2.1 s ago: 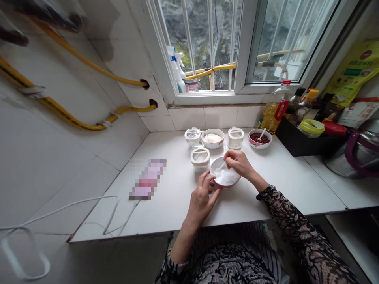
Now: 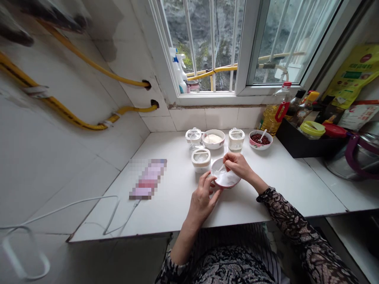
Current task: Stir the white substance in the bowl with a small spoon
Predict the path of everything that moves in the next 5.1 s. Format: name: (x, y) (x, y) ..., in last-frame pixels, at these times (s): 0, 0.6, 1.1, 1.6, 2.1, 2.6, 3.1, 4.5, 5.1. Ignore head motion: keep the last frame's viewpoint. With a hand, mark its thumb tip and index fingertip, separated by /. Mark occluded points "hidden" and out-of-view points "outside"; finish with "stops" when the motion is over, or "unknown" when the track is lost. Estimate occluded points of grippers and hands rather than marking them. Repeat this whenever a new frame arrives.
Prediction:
small white plastic spoon: (221, 168) (222, 168) (222, 165) (222, 164) (208, 160) (224, 162) (222, 165) (224, 165) (221, 169)
right hand: (226, 163)/(224, 165) (226, 163)/(224, 165) (227, 162)/(225, 162) (231, 157)/(229, 157) (216, 158)/(213, 162) (230, 158)/(228, 161) (228, 160)/(226, 161) (228, 161)/(225, 164) (226, 164)/(224, 168)

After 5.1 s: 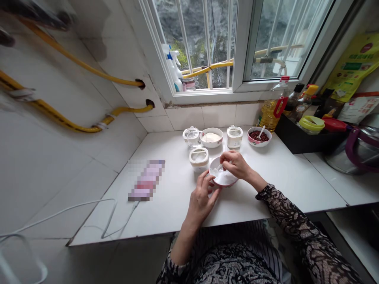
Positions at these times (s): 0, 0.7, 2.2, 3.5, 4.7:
small white plastic spoon: (220, 167) (223, 162) (221, 167) (206, 155) (220, 167)
right hand: (225, 163)/(222, 166) (230, 155)/(228, 156) (225, 163)/(224, 165) (216, 157)/(211, 160) (226, 164)/(224, 166)

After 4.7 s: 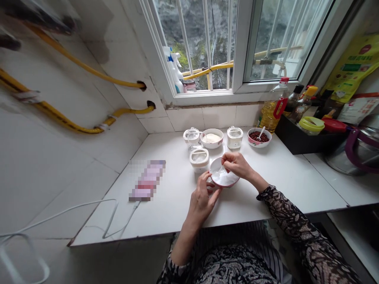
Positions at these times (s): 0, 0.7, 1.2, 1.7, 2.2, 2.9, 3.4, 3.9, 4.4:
small white plastic spoon: (221, 168) (222, 167) (223, 161) (206, 158) (223, 167) (222, 164) (214, 150) (224, 158) (221, 173)
right hand: (226, 165)/(224, 167) (227, 163)/(224, 165) (231, 155)/(229, 155) (215, 159)/(211, 162) (227, 162)/(225, 164) (228, 158)/(226, 160) (224, 149)/(223, 149) (231, 154)/(228, 156) (223, 166)/(223, 169)

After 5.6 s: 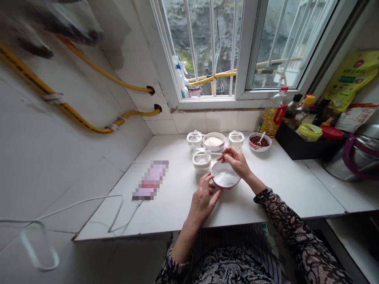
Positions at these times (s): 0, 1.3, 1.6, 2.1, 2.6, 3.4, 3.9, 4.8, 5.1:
small white plastic spoon: (215, 154) (221, 170) (223, 168) (221, 171) (222, 171) (223, 169) (211, 153) (224, 175) (225, 171)
right hand: (222, 155)/(222, 154) (226, 164)/(223, 167) (228, 161)/(225, 164) (225, 164)/(222, 169) (226, 166)/(223, 170) (230, 161)/(226, 163) (219, 154)/(217, 153) (226, 165)/(225, 169) (228, 163)/(225, 165)

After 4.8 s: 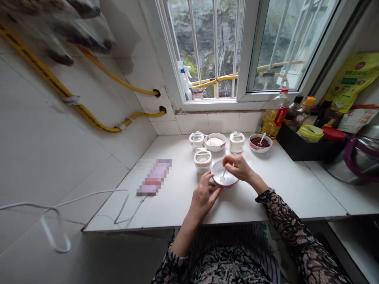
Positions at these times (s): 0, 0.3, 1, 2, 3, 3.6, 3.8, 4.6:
small white plastic spoon: (224, 174) (225, 170) (222, 161) (220, 172) (225, 165) (224, 167) (222, 170) (209, 161)
right hand: (226, 165)/(225, 169) (228, 162)/(226, 164) (230, 154)/(228, 155) (223, 165)/(221, 168) (230, 159)/(228, 162) (228, 161)/(226, 163) (226, 165)/(224, 167) (216, 158)/(214, 160)

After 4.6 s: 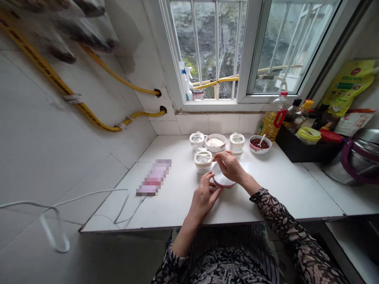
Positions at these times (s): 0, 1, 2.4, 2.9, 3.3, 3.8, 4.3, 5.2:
small white plastic spoon: (210, 162) (224, 167) (221, 169) (205, 163) (213, 161) (226, 162) (209, 165) (205, 163)
pink-rimmed bowl of white powder: (224, 175) (227, 174) (226, 174) (220, 178) (212, 183) (212, 183) (212, 183) (212, 167)
clear seasoning jar with white lid: (203, 163) (203, 163) (203, 163) (203, 163) (208, 160) (227, 158) (231, 157) (231, 157)
left hand: (219, 187)/(215, 176) (219, 187)/(215, 177) (219, 168)/(220, 174) (199, 161)/(200, 161) (208, 160)/(208, 160) (225, 157)/(226, 161) (205, 164)/(204, 166) (201, 160)/(200, 162)
right hand: (217, 158)/(215, 160) (230, 160)/(228, 161) (227, 165)/(222, 159) (228, 168)/(223, 168) (221, 166)/(220, 155) (223, 169)/(224, 148) (237, 180)/(238, 175) (223, 178)/(225, 167)

